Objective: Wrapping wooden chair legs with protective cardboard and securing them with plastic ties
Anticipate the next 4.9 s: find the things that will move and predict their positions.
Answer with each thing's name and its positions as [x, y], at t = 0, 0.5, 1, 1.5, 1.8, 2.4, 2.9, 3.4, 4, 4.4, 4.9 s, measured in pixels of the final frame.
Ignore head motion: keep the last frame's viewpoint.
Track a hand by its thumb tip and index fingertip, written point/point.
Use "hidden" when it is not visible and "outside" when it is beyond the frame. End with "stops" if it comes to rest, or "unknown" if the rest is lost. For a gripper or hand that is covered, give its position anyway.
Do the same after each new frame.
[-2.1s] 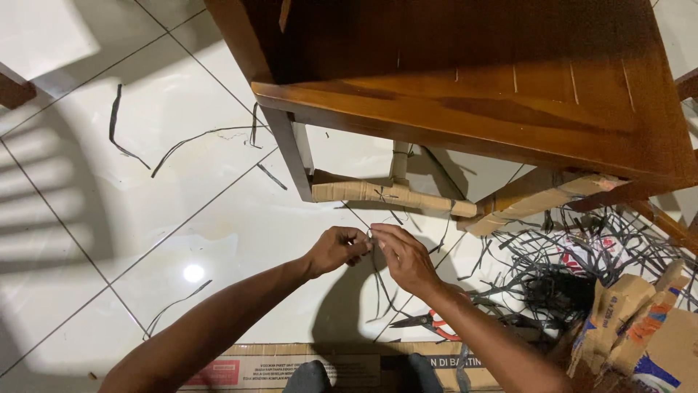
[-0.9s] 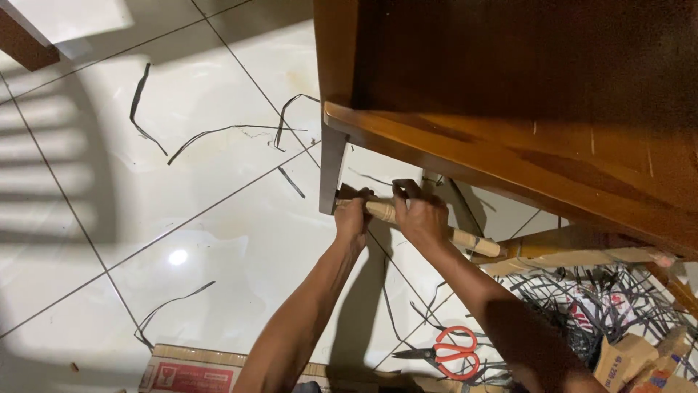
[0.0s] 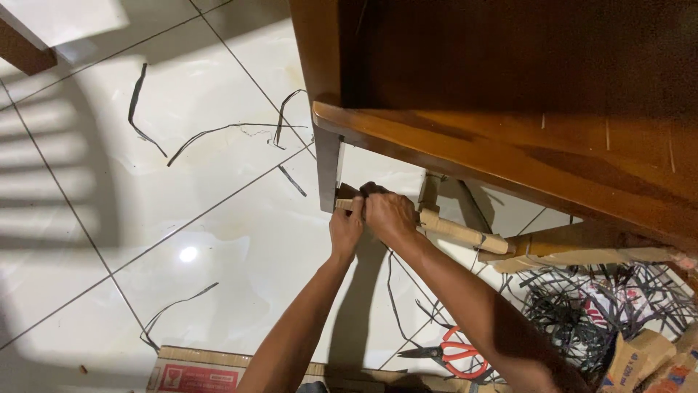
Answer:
left hand: [360, 197]/[362, 218] [359, 217]/[360, 227] [364, 220]/[359, 229] [371, 229]/[373, 230] [371, 224]/[375, 233] [375, 213]/[376, 220] [365, 216]/[372, 215] [368, 214]/[371, 215] [374, 223]/[370, 216] [375, 218]/[373, 211] [362, 210]/[361, 205]
right hand: [371, 199]/[380, 216] [374, 202]/[380, 216] [362, 210]/[367, 211] [375, 210]/[374, 214] [376, 208]/[370, 211] [369, 224]/[359, 218] [371, 221]/[371, 227] [375, 219]/[373, 215] [374, 217]/[369, 213] [373, 218]/[367, 215] [373, 224]/[370, 221]

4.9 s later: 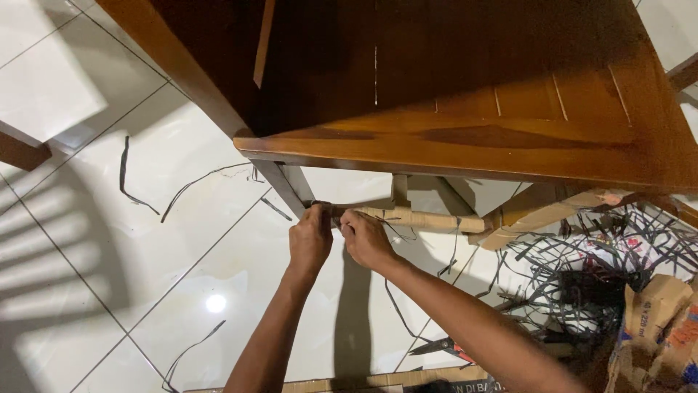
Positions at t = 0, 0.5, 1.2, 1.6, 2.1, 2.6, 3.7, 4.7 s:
left hand: [329, 217]/[327, 213] [327, 208]/[329, 210] [327, 203]/[332, 189] [331, 206]/[334, 185] [327, 218]/[317, 204] [336, 206]/[332, 213] [334, 215]/[333, 211] [330, 213]/[328, 214]
right hand: [344, 228]/[341, 225] [345, 242]/[341, 243] [349, 208]/[348, 221] [347, 229]/[347, 232] [345, 227]/[344, 225] [349, 226]/[346, 233] [346, 222]/[335, 220] [341, 216]/[338, 212]

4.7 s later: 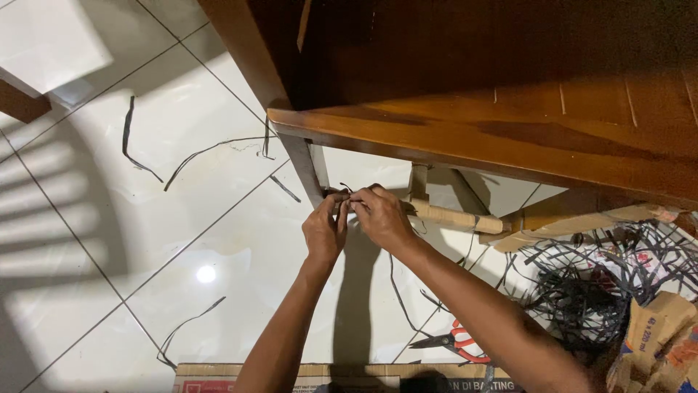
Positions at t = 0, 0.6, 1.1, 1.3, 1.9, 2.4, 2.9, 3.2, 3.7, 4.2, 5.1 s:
left hand: [348, 201]/[346, 202] [348, 203]/[347, 202] [347, 205]/[344, 202] [349, 208]/[344, 203] [340, 208]/[340, 206] [340, 200]/[335, 198] [342, 199]/[338, 199] [346, 212]/[341, 193] [343, 202]/[341, 196] [350, 229]/[344, 199] [386, 270]/[395, 252]
right hand: [357, 205]/[355, 201] [358, 202]/[356, 198] [358, 207]/[353, 203] [357, 207]/[352, 203] [354, 210]/[354, 207] [358, 218]/[358, 221] [359, 219]/[354, 213] [357, 218]/[353, 215] [368, 232]/[364, 226] [408, 240]/[401, 234] [547, 228]/[559, 235]

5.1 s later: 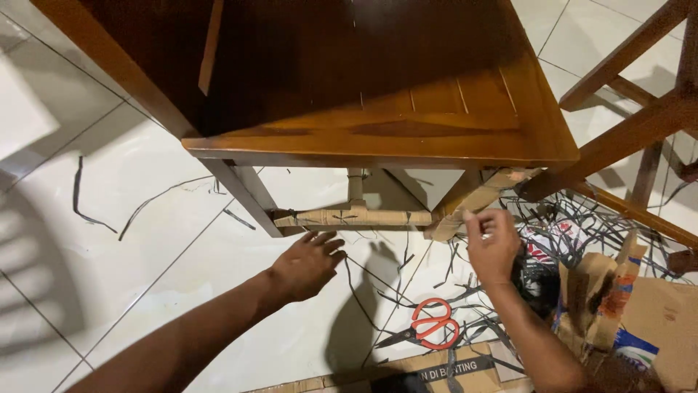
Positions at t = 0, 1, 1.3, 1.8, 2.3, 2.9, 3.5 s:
black plastic tie: [297, 219] [297, 219] [297, 219] [297, 219] [297, 219] [297, 219] [305, 235]
left hand: [333, 273]/[341, 256] [356, 259]/[371, 231] [352, 261]/[366, 232] [340, 257]/[338, 233] [299, 239]/[284, 228] [288, 215]/[272, 206] [288, 234]/[280, 222]
right hand: [466, 213]/[478, 217] [450, 225]/[469, 205] [449, 214]/[470, 197] [451, 214]/[467, 198] [455, 214]/[474, 195] [450, 207]/[488, 203] [460, 211]/[496, 196]

